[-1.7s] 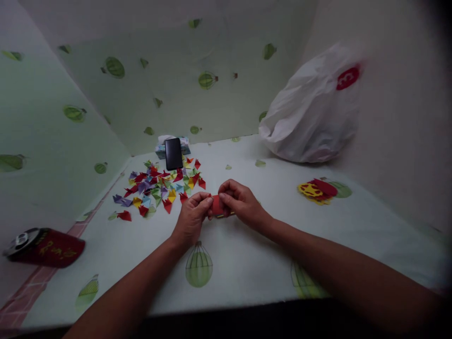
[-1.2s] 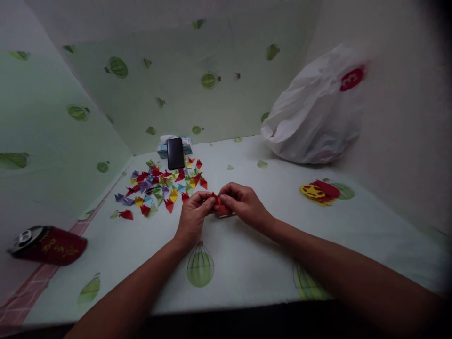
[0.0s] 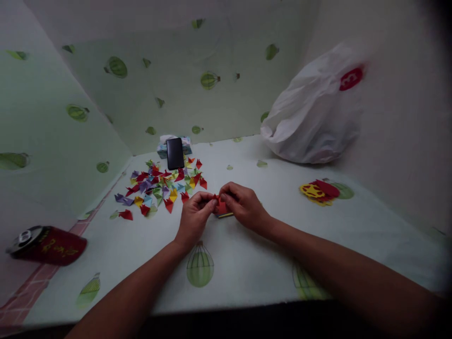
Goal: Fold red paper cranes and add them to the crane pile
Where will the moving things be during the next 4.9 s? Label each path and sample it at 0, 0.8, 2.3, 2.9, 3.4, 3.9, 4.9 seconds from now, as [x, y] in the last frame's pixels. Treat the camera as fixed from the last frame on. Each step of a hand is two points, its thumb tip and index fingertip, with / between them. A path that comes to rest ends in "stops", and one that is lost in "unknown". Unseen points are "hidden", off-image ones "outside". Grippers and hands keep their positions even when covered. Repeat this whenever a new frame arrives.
right hand: [224, 196]/[223, 201] [220, 194]/[221, 201] [217, 198]/[220, 202] [217, 199]/[220, 201] [219, 199]/[220, 200] [217, 200]/[219, 194] [217, 202]/[219, 200]

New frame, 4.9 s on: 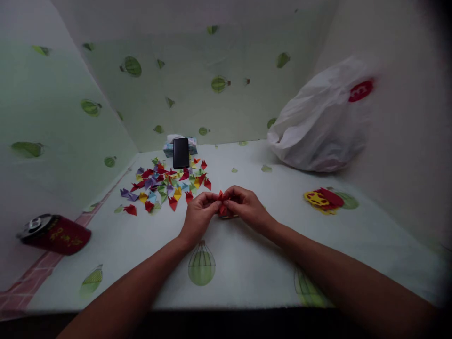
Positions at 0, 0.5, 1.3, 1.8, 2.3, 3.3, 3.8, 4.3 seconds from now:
red paper crane: [222, 198] [222, 201] [225, 207] [224, 207] [226, 206] [227, 208] [221, 203] [203, 183]
left hand: [224, 201]/[221, 200] [224, 199]/[222, 201] [224, 200]/[226, 206] [223, 201]/[225, 207] [225, 202]/[227, 204] [226, 208]/[229, 215] [221, 200]/[220, 199] [201, 185]/[199, 185]
right hand: [222, 203]/[224, 201] [224, 199]/[224, 200] [226, 200]/[227, 202] [225, 201]/[226, 203] [226, 199]/[227, 201] [227, 200]/[233, 209] [222, 201]/[224, 200] [229, 192]/[231, 193]

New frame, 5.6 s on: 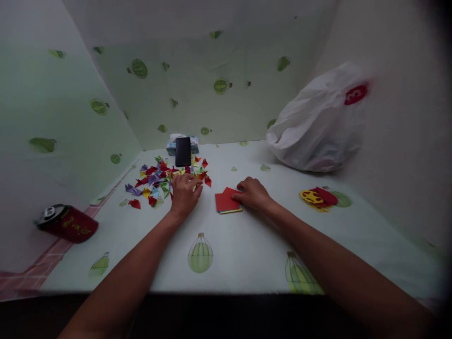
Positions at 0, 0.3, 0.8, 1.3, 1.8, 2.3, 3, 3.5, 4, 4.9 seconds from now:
red square paper sheet: [231, 198] [230, 197] [221, 194] [220, 192] [219, 181] [220, 185] [218, 186] stops
left hand: [200, 185]/[202, 184] [207, 188]/[209, 188] [217, 190]/[214, 198] [214, 188]/[213, 185] [214, 191]/[216, 192] [218, 191]/[216, 190] [214, 190]/[209, 196] stops
right hand: [235, 195]/[238, 193] [237, 194]/[239, 195] [228, 186]/[230, 193] [228, 185]/[228, 182] [230, 181]/[230, 180] [226, 188]/[227, 195] [225, 189]/[230, 196] [226, 191]/[232, 198] stops

